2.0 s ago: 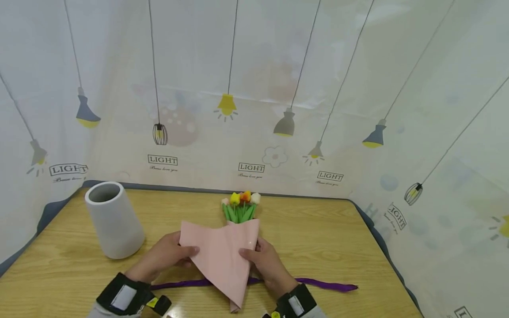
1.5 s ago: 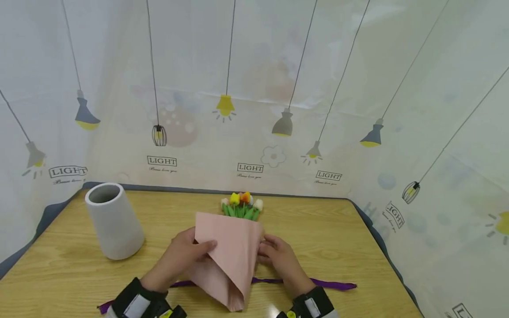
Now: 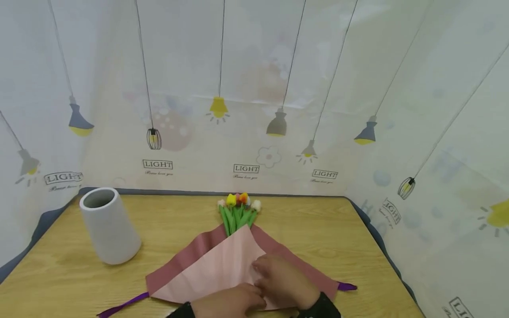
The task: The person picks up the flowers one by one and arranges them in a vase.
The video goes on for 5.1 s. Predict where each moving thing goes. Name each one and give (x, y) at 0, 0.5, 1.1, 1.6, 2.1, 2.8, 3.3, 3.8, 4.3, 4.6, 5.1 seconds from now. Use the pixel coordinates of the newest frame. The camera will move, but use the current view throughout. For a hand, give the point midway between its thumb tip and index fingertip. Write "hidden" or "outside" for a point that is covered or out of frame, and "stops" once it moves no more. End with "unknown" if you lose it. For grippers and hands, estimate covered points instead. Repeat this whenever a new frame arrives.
pink wrapping paper: (239, 272) (239, 274) (237, 274) (237, 267) (236, 257) (237, 257) (236, 266) (236, 272) (237, 270) (238, 269) (239, 266)
orange tulip: (241, 218) (241, 218) (241, 218) (241, 213) (240, 207) (234, 213) (234, 213) (234, 213) (237, 225) stops
left hand: (264, 310) (230, 286) (211, 286) (212, 277) (213, 262) (198, 235) (206, 265) (215, 288) (216, 283) (217, 278) unknown
right hand: (255, 270) (254, 273) (253, 275) (254, 266) (256, 254) (267, 242) (272, 267) (272, 282) (272, 277) (273, 273) (273, 268)

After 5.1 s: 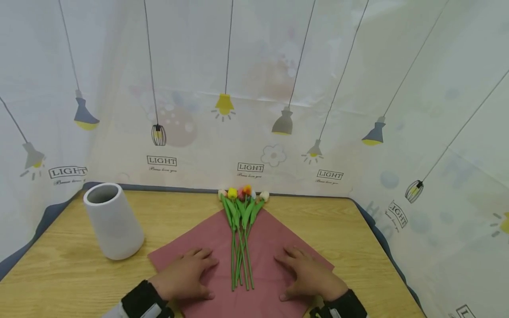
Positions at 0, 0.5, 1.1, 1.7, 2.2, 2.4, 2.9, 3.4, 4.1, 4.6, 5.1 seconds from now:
right hand: (276, 269) (277, 263) (279, 258) (280, 255) (280, 254) (278, 252) (276, 250) unknown

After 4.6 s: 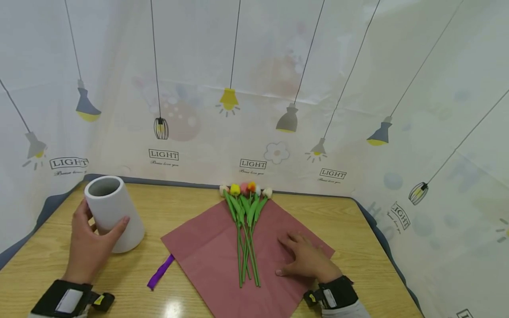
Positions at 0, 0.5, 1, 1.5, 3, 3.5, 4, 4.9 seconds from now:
pink wrapping paper: (248, 255) (248, 255) (248, 255) (252, 255) (262, 258) (268, 258) stops
white ceramic vase: (115, 215) (118, 215) (122, 221) (131, 229) (169, 248) (175, 249) (184, 250) (185, 251)
yellow tulip: (245, 225) (245, 225) (245, 225) (249, 226) (258, 228) (264, 227) stops
orange tulip: (250, 223) (250, 223) (250, 223) (253, 224) (262, 226) (268, 226) stops
bunch of pink and white tulips: (245, 220) (245, 220) (245, 220) (249, 221) (258, 222) (263, 222) stops
left hand: (116, 204) (119, 204) (123, 208) (132, 215) (170, 235) (176, 237) (183, 240) (184, 239)

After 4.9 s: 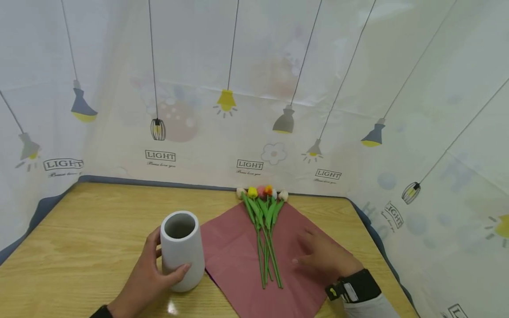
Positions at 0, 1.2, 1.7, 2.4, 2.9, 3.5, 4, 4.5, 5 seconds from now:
yellow tulip: (265, 228) (265, 228) (264, 228) (264, 226) (263, 214) (272, 213) (273, 210) (269, 206) (260, 189)
right hand: (293, 239) (261, 225) (262, 231) (264, 228) (264, 215) (274, 207) (274, 206) (270, 200) (263, 185)

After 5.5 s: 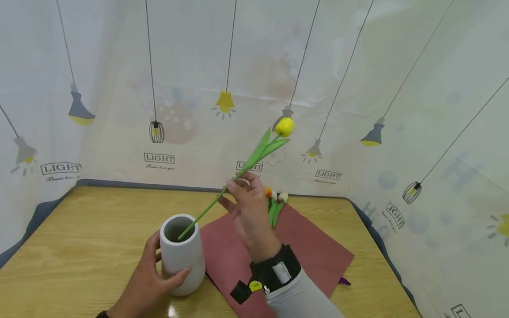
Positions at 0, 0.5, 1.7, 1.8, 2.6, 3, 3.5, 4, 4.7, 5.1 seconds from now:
yellow tulip: (239, 177) (226, 177) (206, 185) (204, 186) (192, 202) (188, 205) (191, 219) stops
right hand: (235, 177) (217, 184) (201, 199) (200, 200) (191, 211) (187, 218) (184, 214) (187, 217) (239, 214) (265, 210)

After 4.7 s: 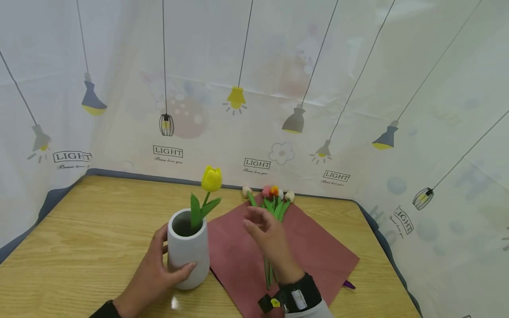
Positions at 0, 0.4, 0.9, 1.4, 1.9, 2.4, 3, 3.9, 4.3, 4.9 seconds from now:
orange tulip: (275, 216) (275, 216) (275, 216) (276, 227) (277, 227) (277, 227) (282, 226) (298, 211) stops
right hand: (247, 212) (272, 209) (277, 219) (274, 231) (274, 233) (274, 234) (278, 226) (290, 206) (292, 206) (289, 202)

